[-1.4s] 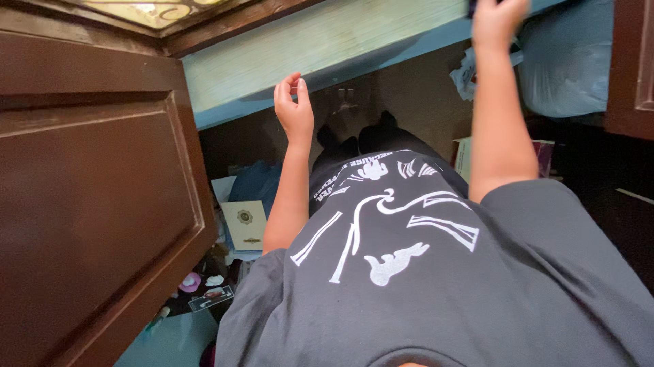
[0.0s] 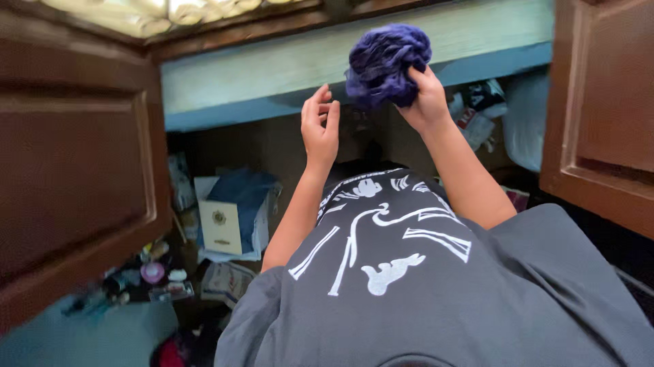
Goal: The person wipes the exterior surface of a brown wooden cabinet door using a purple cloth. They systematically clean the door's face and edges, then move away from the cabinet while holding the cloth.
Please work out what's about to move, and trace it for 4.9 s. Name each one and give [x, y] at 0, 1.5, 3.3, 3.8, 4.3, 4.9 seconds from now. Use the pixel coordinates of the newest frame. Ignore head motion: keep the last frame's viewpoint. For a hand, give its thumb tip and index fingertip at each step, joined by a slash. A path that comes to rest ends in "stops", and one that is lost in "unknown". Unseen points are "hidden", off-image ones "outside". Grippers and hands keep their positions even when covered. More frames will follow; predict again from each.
purple cloth: [386, 65] [167, 151] outside outside outside outside
left hand: [337, 104]/[327, 86] [125, 205]/[102, 203] outside unknown
right hand: [411, 64]/[403, 49] [171, 90]/[166, 106] outside outside outside unknown

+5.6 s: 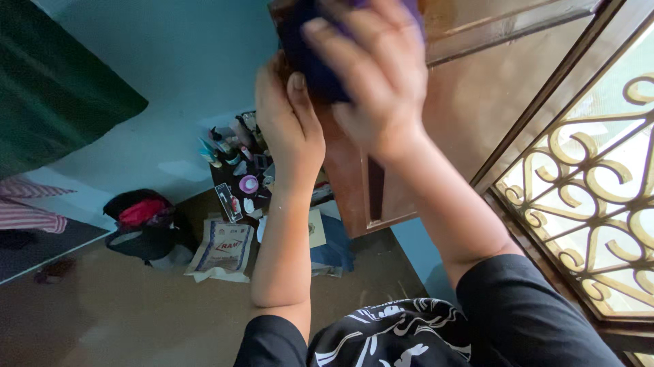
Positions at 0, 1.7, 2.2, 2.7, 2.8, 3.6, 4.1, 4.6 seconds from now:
purple cloth: [327, 49] [317, 80] [336, 65] [356, 49] [293, 68] [330, 102] [347, 118] [302, 102]
left hand: [300, 77]/[284, 54] [306, 78]/[293, 65] [293, 69]/[287, 55] [295, 81]/[286, 58] [300, 86]/[282, 55] [275, 114]/[293, 82] [288, 105]/[300, 75] [277, 114]/[295, 87]
right hand: [338, 78]/[323, 30] [322, 89]/[312, 57] unknown

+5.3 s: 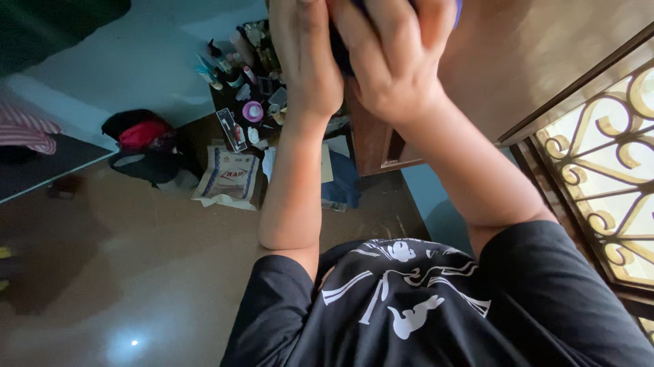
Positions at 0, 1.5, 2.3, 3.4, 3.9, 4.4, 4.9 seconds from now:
purple cloth: [373, 31] [385, 101] [382, 117] [378, 67] [389, 114] [378, 120] [385, 124]
left hand: [317, 8]/outside [308, 65]/[334, 40] [327, 82]/[342, 63] [346, 81]/[350, 67] [348, 88]/[346, 71] [338, 113]/[347, 79] [353, 118]/[349, 84]
right hand: [345, 47]/[341, 8] [365, 116]/[355, 100] [361, 128]/[351, 117] [378, 73]/[389, 50] [365, 126]/[372, 108] [350, 137]/[361, 120] [358, 136]/[365, 123]

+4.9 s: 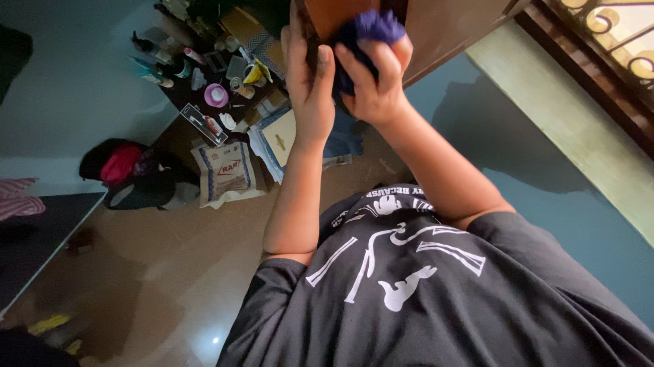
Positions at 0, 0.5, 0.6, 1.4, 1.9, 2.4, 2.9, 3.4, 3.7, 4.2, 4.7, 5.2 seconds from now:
purple cloth: [366, 46] [372, 94] [374, 93] [364, 101] [363, 70] [363, 27] [369, 42] [361, 29] [356, 20] [346, 3] [368, 93] [368, 106]
left hand: [324, 52]/[301, 7] [330, 54]/[311, 17] [324, 64]/[307, 21] [337, 72]/[326, 62] [324, 69]/[324, 55] [327, 70]/[324, 58] [329, 72]/[326, 60] [329, 70]/[326, 67] [334, 75]/[328, 71] [301, 87]/[326, 70] [316, 78]/[327, 62] [322, 76]/[325, 70]
right hand: [338, 76]/[341, 53] [361, 117]/[354, 98] [359, 115]/[352, 95] [357, 118]/[350, 101] [348, 91]/[349, 78] [352, 49]/[368, 12] [353, 59]/[364, 27] unknown

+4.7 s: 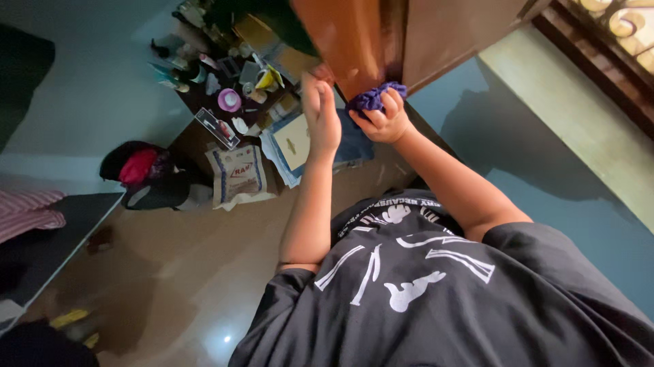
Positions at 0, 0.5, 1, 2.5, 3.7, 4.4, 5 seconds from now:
purple cloth: [375, 99] [376, 112] [382, 105] [372, 92] [369, 99] [363, 97] [391, 88]
left hand: [320, 86]/[332, 69] [326, 84]/[330, 77] [332, 88]/[332, 81] [337, 94]/[331, 72] [336, 89]/[338, 71] [343, 90]/[342, 79] [343, 95]/[341, 88]
right hand: [357, 115]/[350, 115] [367, 133]/[355, 121] [371, 130]/[357, 119] [349, 106]/[360, 93] [355, 104]/[371, 94] [349, 102]/[364, 96] [385, 89]/[395, 86]

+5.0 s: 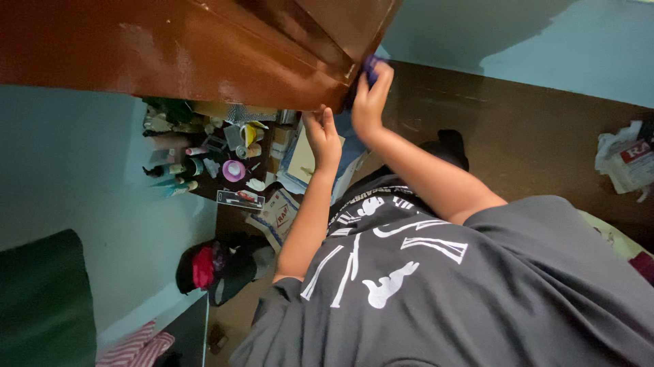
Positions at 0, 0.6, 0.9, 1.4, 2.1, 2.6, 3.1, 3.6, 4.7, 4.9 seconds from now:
purple cloth: [368, 71] [397, 26] [362, 79] [391, 29] [384, 41] [407, 6] outside [397, 22] outside outside
left hand: [329, 111]/[322, 105] [330, 108]/[324, 103] [328, 107]/[319, 99] [330, 108]/[323, 104] [327, 106]/[321, 105] [328, 111]/[321, 109] [326, 111]/[318, 108] [323, 115]/[302, 115] stops
right hand: [364, 76]/[371, 67] [389, 26]/[396, 21] [353, 96]/[364, 77] [390, 39]/[394, 11] [382, 49]/[386, 35] [403, 18]/[409, 6] outside [398, 29]/[405, 12] outside outside

